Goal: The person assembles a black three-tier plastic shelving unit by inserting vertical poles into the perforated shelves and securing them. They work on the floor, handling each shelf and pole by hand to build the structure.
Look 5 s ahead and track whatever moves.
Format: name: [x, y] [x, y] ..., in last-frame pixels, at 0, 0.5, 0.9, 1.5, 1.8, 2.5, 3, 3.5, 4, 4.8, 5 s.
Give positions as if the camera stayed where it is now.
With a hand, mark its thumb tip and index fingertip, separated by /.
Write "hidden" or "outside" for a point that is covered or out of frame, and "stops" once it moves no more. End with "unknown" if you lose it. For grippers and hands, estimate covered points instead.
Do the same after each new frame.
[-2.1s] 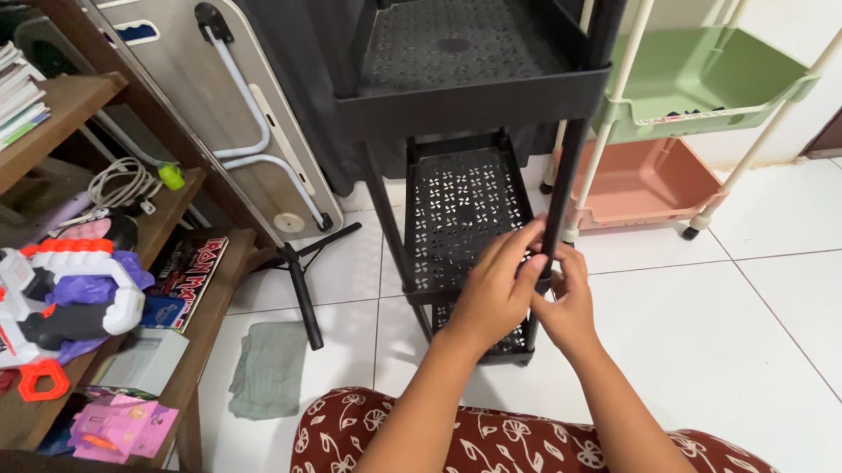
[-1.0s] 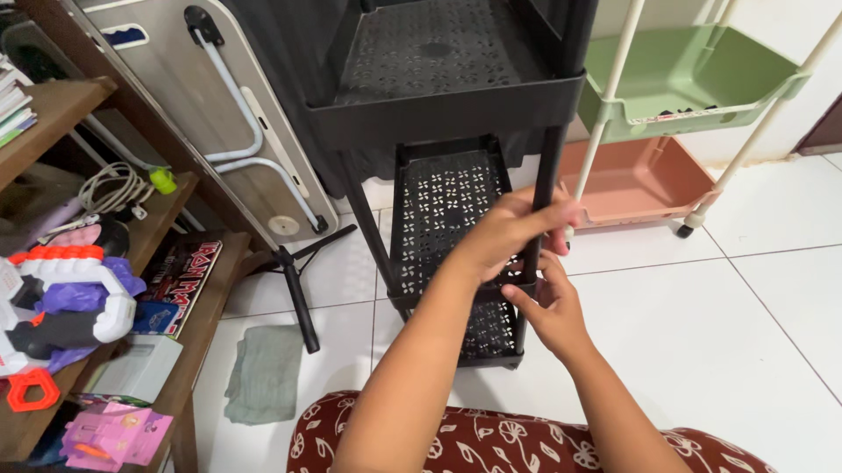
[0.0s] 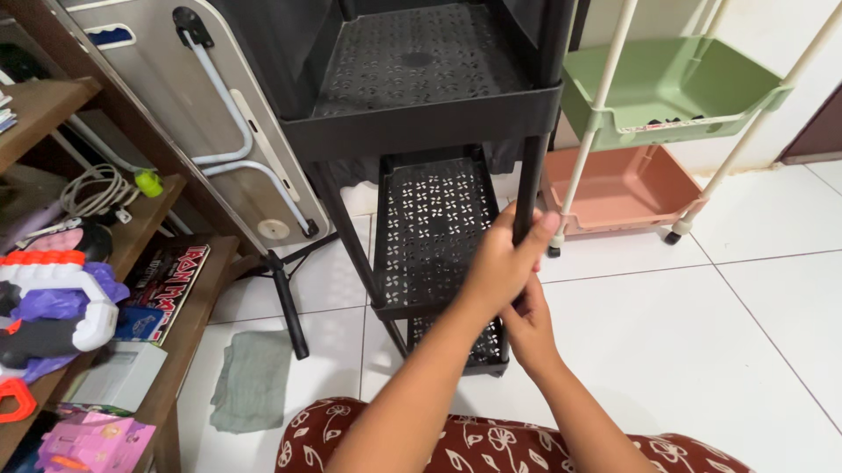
black rack upper section with shelves and poles: [418, 71] [418, 70] [416, 32] [407, 63] [411, 63] [425, 55] [427, 67] [419, 71] [420, 70] [413, 76] [413, 77]
black wheeled rack base with two shelves: [434, 242] [437, 241] [435, 243] [436, 244] [436, 244] [438, 236] [433, 258] stops
short black pole: hidden hidden hidden hidden hidden [529, 254] [532, 306] [531, 316] [533, 316] stops
left hand: [551, 221]/[539, 243] [549, 216]/[535, 255] [550, 200]/[524, 234] [532, 253]/[515, 243] [521, 280]/[505, 258] [341, 265]/[375, 267] [287, 268]/[299, 264] [559, 257]/[553, 238] [566, 258]/[556, 248] stops
right hand: [495, 296]/[508, 258] [506, 294]/[501, 272] [500, 295]/[497, 271] [522, 302]/[512, 255] [535, 302]/[530, 245] [546, 276]/[559, 241] [541, 261]/[545, 235] [539, 267]/[540, 244] [548, 267]/[549, 243] stops

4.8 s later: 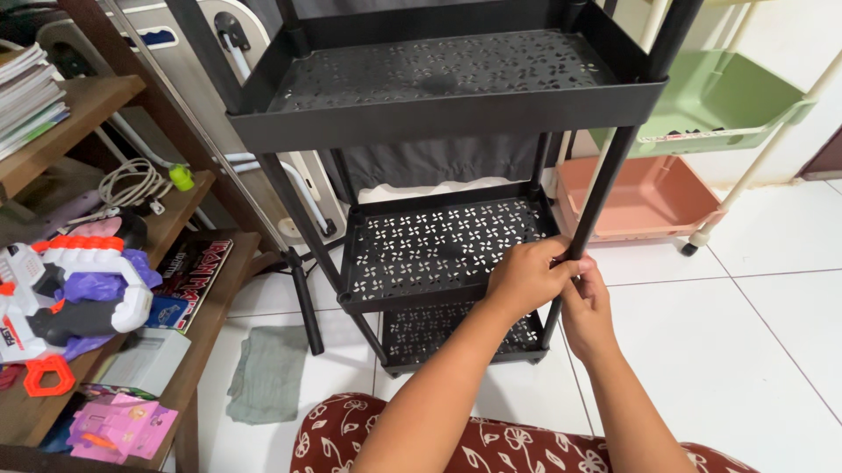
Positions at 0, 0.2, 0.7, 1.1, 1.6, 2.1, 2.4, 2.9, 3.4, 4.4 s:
black rack upper section with shelves and poles: [441, 84] [440, 85] [452, 75] [473, 66] [501, 39] [483, 43] [501, 65] stops
black wheeled rack base with two shelves: [447, 261] [447, 262] [462, 248] [470, 233] [471, 230] [462, 232] [472, 250] [473, 249] [473, 250] [483, 252]
short black pole: [551, 322] [553, 325] hidden hidden hidden hidden [452, 350] [441, 353] stops
left hand: [589, 263]/[578, 254] [589, 264]/[579, 255] [575, 270]/[572, 256] [552, 281]/[545, 265] [530, 263]/[535, 257] [495, 269]/[506, 269] [433, 277]/[455, 288] [424, 278]/[448, 288] [423, 279]/[447, 289] [438, 279]/[450, 276]
right hand: [560, 277]/[563, 251] [560, 277]/[564, 252] [545, 290]/[553, 271] [531, 291]/[532, 274] [513, 298]/[526, 275] [536, 300]/[547, 282] [582, 263]/[598, 232] [571, 268]/[561, 255] [580, 266]/[566, 257] [581, 264]/[571, 251]

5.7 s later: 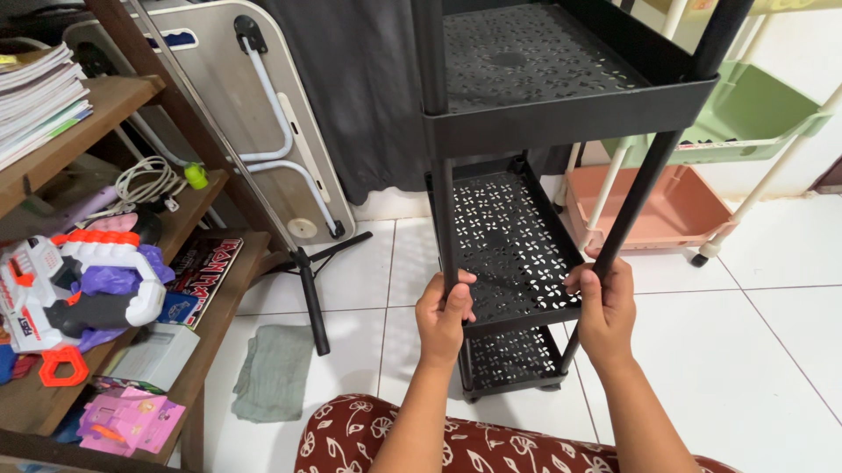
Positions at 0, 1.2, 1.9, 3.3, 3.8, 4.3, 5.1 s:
black rack upper section with shelves and poles: [526, 68] [817, 98] outside [814, 270] [772, 253] [708, 255] [708, 255]
black wheeled rack base with two shelves: [503, 260] [513, 255] [513, 255] [513, 255] [513, 255] [500, 256] [485, 241]
short black pole: [466, 363] hidden [490, 358] [490, 358] [490, 358] [490, 358] hidden
left hand: [462, 286]/[471, 282] [618, 350]/[609, 330] [748, 338]/[736, 332] [765, 180]/[741, 181] [689, 153]/[691, 149] [580, 308]/[555, 289] [441, 305]/[419, 276]
right hand: [587, 273]/[590, 254] [621, 274]/[642, 251] [624, 267]/[602, 254] [610, 278]/[611, 263] [611, 276]/[641, 246] [594, 293]/[599, 271] [552, 300]/[547, 297]

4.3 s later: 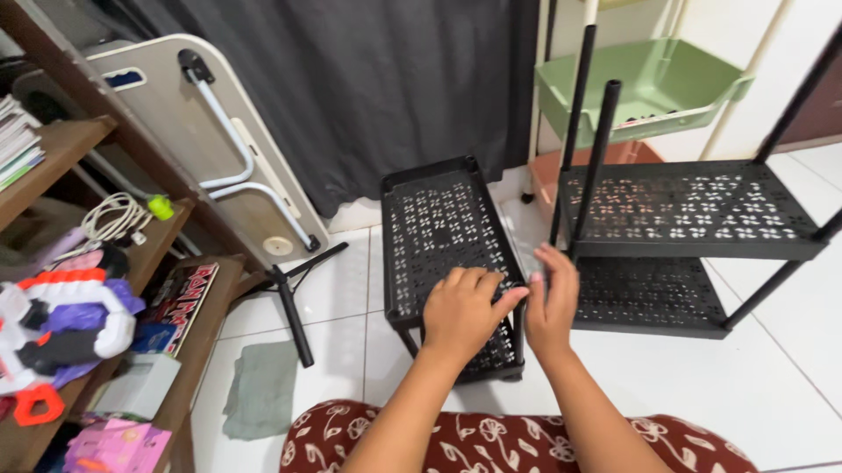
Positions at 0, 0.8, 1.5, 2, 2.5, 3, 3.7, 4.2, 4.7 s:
black wheeled rack base with two shelves: [445, 252] [435, 240] [433, 238] [436, 238] [435, 236] [432, 235] [435, 234] [437, 235] [452, 226]
short black pole: [409, 344] hidden hidden hidden hidden hidden hidden hidden [388, 306]
left hand: [523, 291]/[500, 276] [398, 306]/[376, 280] [396, 295]/[381, 271] [401, 303]/[390, 271] [404, 301]/[412, 305] [406, 300]/[397, 299] [400, 297]/[375, 277] [397, 296]/[374, 273] [417, 309]/[411, 297]
right hand: [539, 275]/[541, 254] [506, 287]/[504, 285] [503, 285]/[505, 285] [513, 285]/[510, 278] [501, 283]/[499, 281] [494, 292]/[499, 289] [494, 288]/[499, 288] [499, 288]/[503, 294] [507, 285]/[513, 284]

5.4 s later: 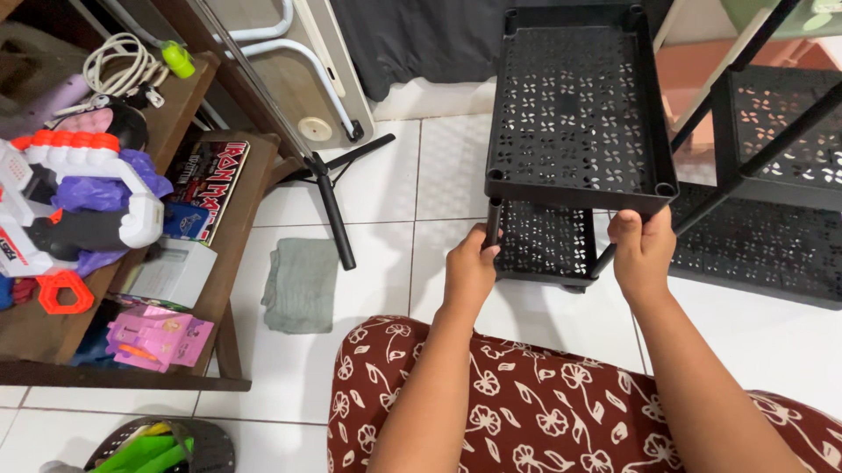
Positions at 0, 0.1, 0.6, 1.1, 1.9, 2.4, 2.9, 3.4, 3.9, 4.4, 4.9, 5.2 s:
short black pole: [493, 230] [495, 233] [493, 229] [497, 229] [492, 231] [497, 230] [494, 236] [498, 234] [498, 236] [505, 238] stops
left hand: [497, 248]/[496, 233] [498, 249]/[496, 233] [500, 242]/[493, 232] [524, 226]/[507, 242] [510, 213]/[508, 241] [519, 221]/[509, 243] [507, 222]/[506, 234] [523, 222]/[510, 244] [524, 224]/[508, 255] [523, 237]/[504, 236] [541, 243]/[517, 261] [527, 248]/[507, 242]
right hand: [626, 212]/[629, 210] [626, 209]/[628, 209] [621, 205]/[626, 206] [602, 215]/[627, 223] [604, 221]/[602, 250] [611, 225]/[603, 246] [614, 226]/[604, 244] [614, 226]/[607, 236] [615, 227]/[609, 249] [618, 226]/[612, 242] [621, 228]/[615, 247] [625, 227]/[622, 249]

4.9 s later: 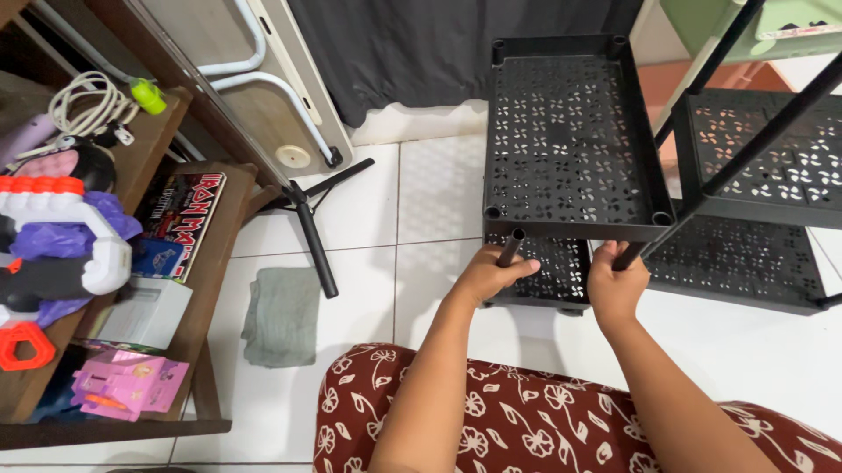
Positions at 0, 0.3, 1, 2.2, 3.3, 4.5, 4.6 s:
black wheeled rack base with two shelves: [566, 154] [569, 153] [569, 150] [529, 152] [533, 149] [548, 144] [549, 144]
short black pole: [505, 258] [502, 257] [504, 258] [505, 219] [585, 216] [496, 248] [498, 246]
left hand: [530, 259]/[508, 277] [517, 265]/[497, 259] [509, 275]/[513, 264] [505, 250]/[495, 232] [548, 260]/[540, 233] [477, 274]/[478, 257] [482, 275]/[480, 252]
right hand: [608, 242]/[603, 261] [612, 240]/[610, 262] [614, 237]/[610, 258] [573, 254]/[594, 221] [578, 245]/[583, 227] [604, 230]/[591, 225] [605, 231]/[591, 225]

